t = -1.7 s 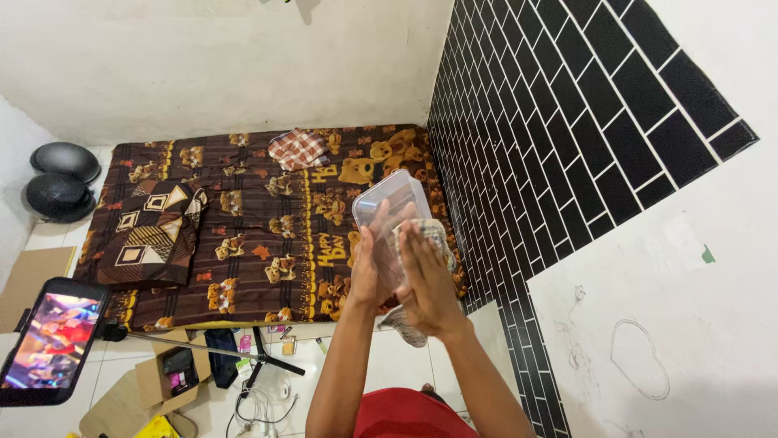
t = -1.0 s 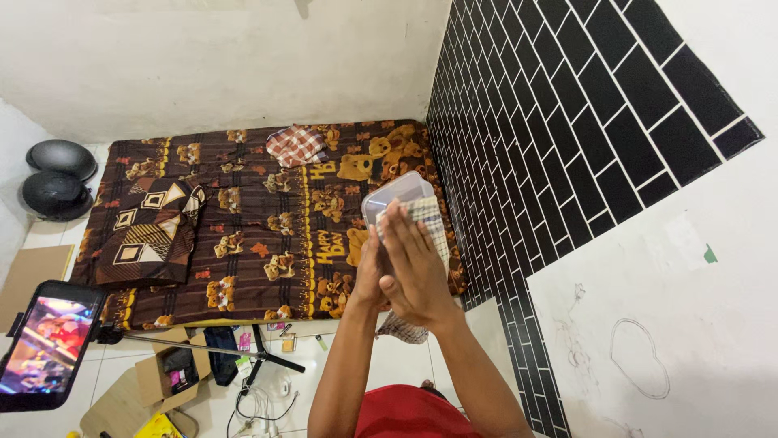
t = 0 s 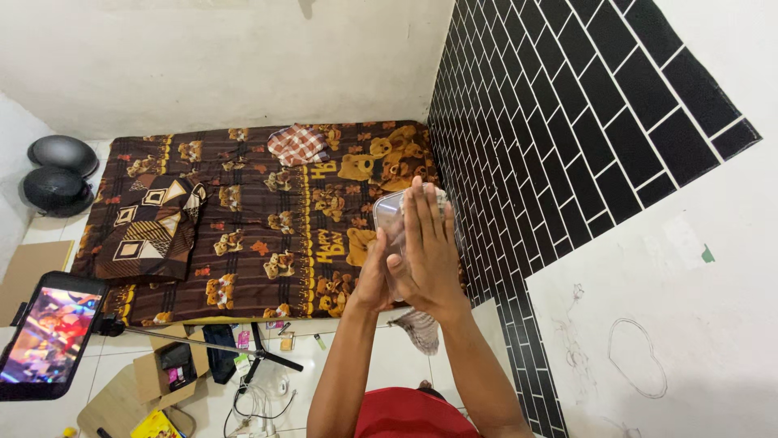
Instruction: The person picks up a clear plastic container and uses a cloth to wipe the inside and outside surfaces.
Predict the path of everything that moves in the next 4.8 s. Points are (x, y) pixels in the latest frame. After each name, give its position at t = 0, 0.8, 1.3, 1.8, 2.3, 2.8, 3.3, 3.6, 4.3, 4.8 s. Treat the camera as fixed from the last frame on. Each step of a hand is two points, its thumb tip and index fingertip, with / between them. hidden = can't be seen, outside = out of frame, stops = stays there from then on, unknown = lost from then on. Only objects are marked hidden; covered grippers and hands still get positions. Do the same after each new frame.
clear plastic container: (407, 237) (395, 216) (403, 233) (398, 216) (398, 211) (405, 227) (390, 200) (392, 203) (410, 220) (390, 208)
white checkered cloth: (423, 265) (402, 268) (421, 264) (423, 245) (406, 250) (431, 259) (420, 238) (406, 257) (435, 236) (403, 259)
left hand: (379, 228)/(411, 211) (361, 215)/(392, 190) (374, 219)/(407, 202) (363, 215)/(391, 190) (363, 213)/(396, 187) (374, 221)/(410, 203) (353, 209)/(376, 176) (354, 211)/(380, 178) (378, 222)/(404, 200) (354, 214)/(383, 185)
right hand: (393, 255)/(416, 191) (411, 261)/(414, 210) (399, 242)/(414, 180) (377, 272)/(380, 213) (408, 252)/(416, 195) (392, 242)/(406, 175) (381, 272)/(387, 217) (407, 261)/(411, 207) (387, 254)/(396, 188) (403, 262)/(407, 209)

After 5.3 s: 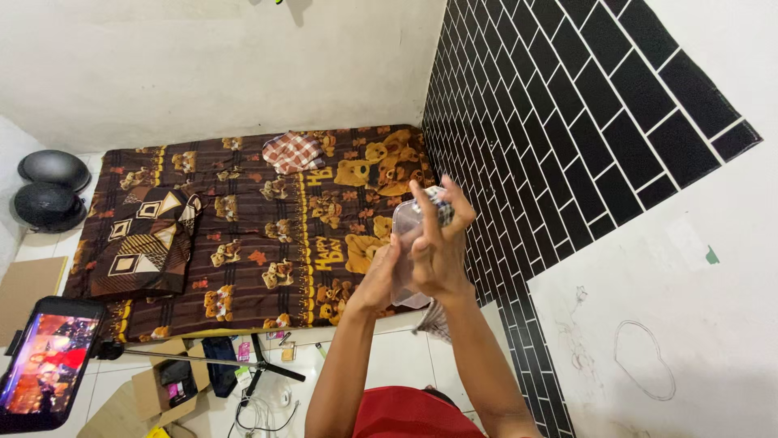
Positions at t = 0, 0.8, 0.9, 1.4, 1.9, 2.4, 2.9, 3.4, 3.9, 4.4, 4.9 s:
clear plastic container: (416, 249) (404, 235) (406, 235) (384, 216) (413, 229) (435, 253) (422, 262) (425, 256) (410, 242) (395, 228) (387, 228)
white checkered cloth: (435, 237) (408, 254) (410, 254) (409, 254) (422, 291) (448, 268) (438, 252) (437, 243) (410, 293) (409, 252) (399, 274)
left hand: (391, 237)/(428, 225) (367, 240)/(413, 218) (365, 244)/(407, 214) (353, 228)/(347, 194) (383, 244)/(413, 211) (417, 271)/(440, 250) (410, 263)/(432, 244) (411, 257)/(434, 253) (363, 236)/(412, 215) (341, 235)/(391, 203) (346, 238)/(391, 201)
right hand: (425, 235)/(419, 184) (399, 265)/(392, 206) (393, 262)/(391, 203) (393, 301)/(385, 260) (481, 247)/(469, 205) (467, 215)/(459, 214) (455, 246)/(429, 230) (432, 270)/(397, 247) (418, 261)/(420, 210) (386, 295)/(378, 249) (401, 259)/(403, 252)

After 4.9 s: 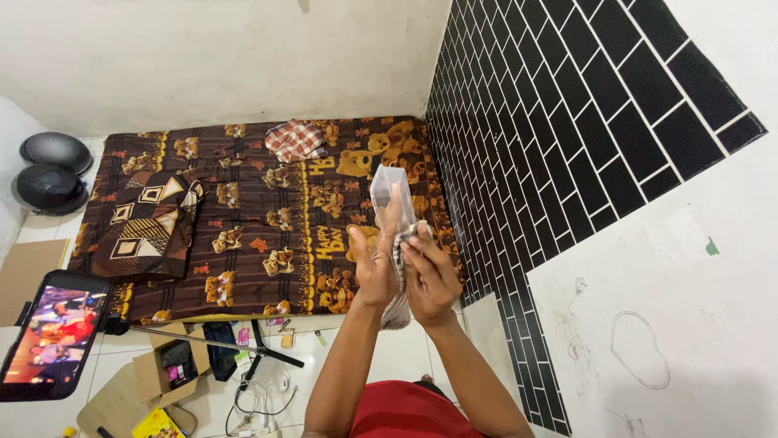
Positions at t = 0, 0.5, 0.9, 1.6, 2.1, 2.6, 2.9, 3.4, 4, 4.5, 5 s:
clear plastic container: (393, 221) (396, 232) (376, 216) (384, 233) (393, 234) (398, 236) (377, 217) (391, 228) (373, 214) (401, 228) (419, 244)
white checkered cloth: (404, 268) (401, 279) (387, 274) (401, 284) (398, 264) (392, 273) (394, 262) (389, 251) (395, 258) (404, 294) (430, 246)
left hand: (352, 231)/(397, 195) (354, 234)/(405, 213) (334, 231)/(372, 187) (338, 242)/(389, 208) (346, 243)/(404, 214) (346, 239)/(404, 215) (322, 235)/(376, 193) (346, 235)/(396, 210) (337, 222)/(331, 188) (376, 247)/(405, 215) (407, 257)/(431, 243)
right hand: (406, 252)/(408, 246) (393, 236)/(389, 214) (395, 274)/(390, 236) (406, 245)/(406, 190) (402, 213)/(397, 165) (398, 236)/(387, 204) (393, 280)/(383, 250) (384, 241)/(377, 205) (391, 290)/(381, 263) (442, 240)/(442, 214) (451, 219)/(446, 195)

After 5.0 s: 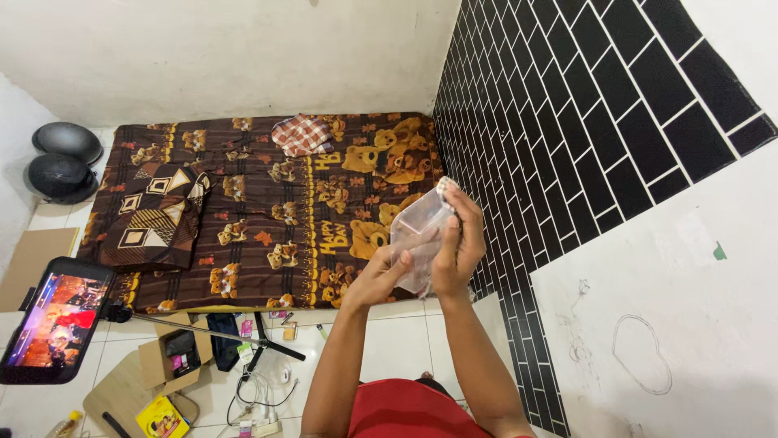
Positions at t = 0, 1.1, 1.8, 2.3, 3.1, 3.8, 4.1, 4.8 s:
clear plastic container: (423, 241) (401, 226) (396, 224) (413, 221) (400, 227) (357, 214) (357, 222) (352, 231)
white checkered cloth: (434, 243) (413, 237) (412, 268) (421, 274) (382, 271) (377, 290) (390, 261) (393, 280)
left hand: (411, 253)/(435, 239) (394, 240)/(412, 221) (379, 239)/(403, 215) (374, 218)/(360, 192) (372, 218)/(381, 184) (304, 221)/(319, 183) (301, 229)/(325, 185) (296, 238)/(318, 189)
right hand: (456, 216)/(452, 191) (421, 240)/(415, 199) (421, 234)/(423, 186) (455, 214)/(438, 209) (414, 248)/(374, 227) (375, 288)/(376, 272) (385, 282)/(391, 248) (394, 288)/(390, 260)

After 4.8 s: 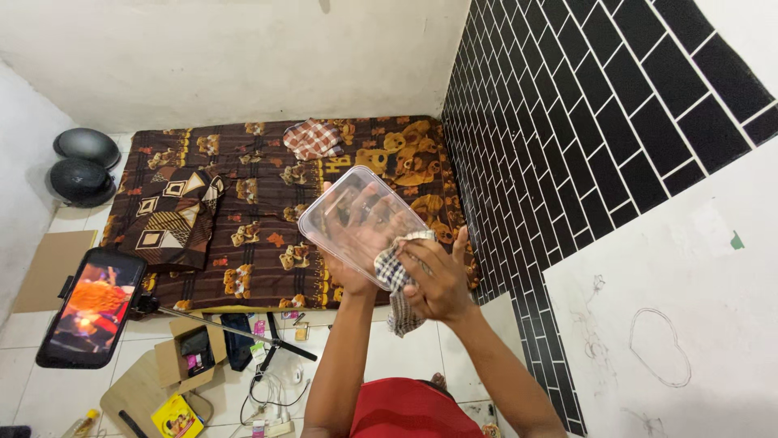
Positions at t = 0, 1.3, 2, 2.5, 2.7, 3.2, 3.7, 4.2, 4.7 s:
clear plastic container: (363, 226) (412, 251) (384, 227) (372, 228) (374, 230) (400, 247) (379, 226) (390, 226) (402, 226)
white checkered cloth: (404, 274) (426, 249) (385, 295) (396, 276) (402, 271) (412, 234) (407, 260) (387, 282) (389, 268)
left hand: (309, 232)/(330, 185) (436, 279)/(399, 214) (345, 246)/(379, 201) (320, 224)/(353, 189) (328, 218)/(362, 187) (367, 217)/(397, 208) (327, 210)/(372, 179) (338, 212)/(383, 180) (386, 221)/(400, 198)
right hand: (405, 281)/(400, 255) (473, 241)/(433, 207) (393, 286)/(385, 262) (404, 287)/(396, 262) (411, 279)/(401, 249) (411, 251)/(410, 209) (418, 295)/(402, 253) (380, 292)/(374, 247) (383, 258)/(380, 219)

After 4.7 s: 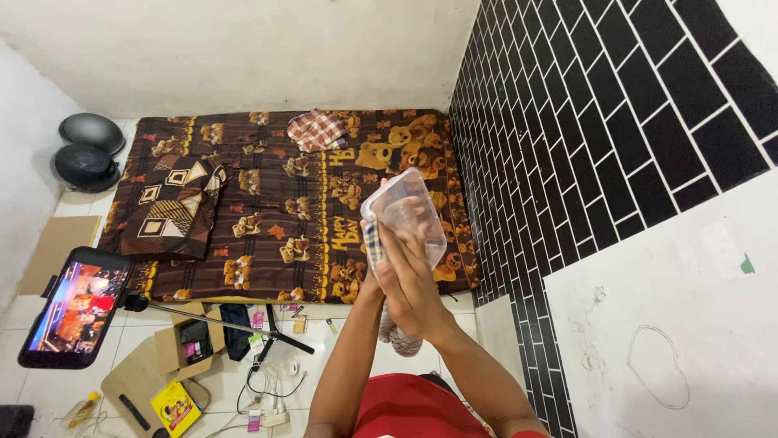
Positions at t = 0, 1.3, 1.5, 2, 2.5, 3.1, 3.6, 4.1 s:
clear plastic container: (404, 227) (370, 216) (375, 218) (374, 228) (399, 246) (396, 253) (385, 276) (406, 282)
white checkered cloth: (389, 274) (393, 265) (399, 260) (406, 278) (419, 259) (422, 277) (422, 256) (430, 260)
left hand: (387, 223)/(403, 198) (317, 223)/(350, 176) (323, 227)/(353, 179) (325, 209)/(365, 183) (358, 210)/(397, 198) (359, 214)/(394, 202) (363, 229)/(403, 228) (384, 237)/(419, 238)
right hand: (383, 264)/(382, 222) (399, 278)/(397, 240) (403, 306)/(382, 265) (413, 283)/(401, 243) (419, 271)/(413, 232) (429, 270)/(414, 238) (431, 256)/(416, 237) (420, 238)/(412, 217)

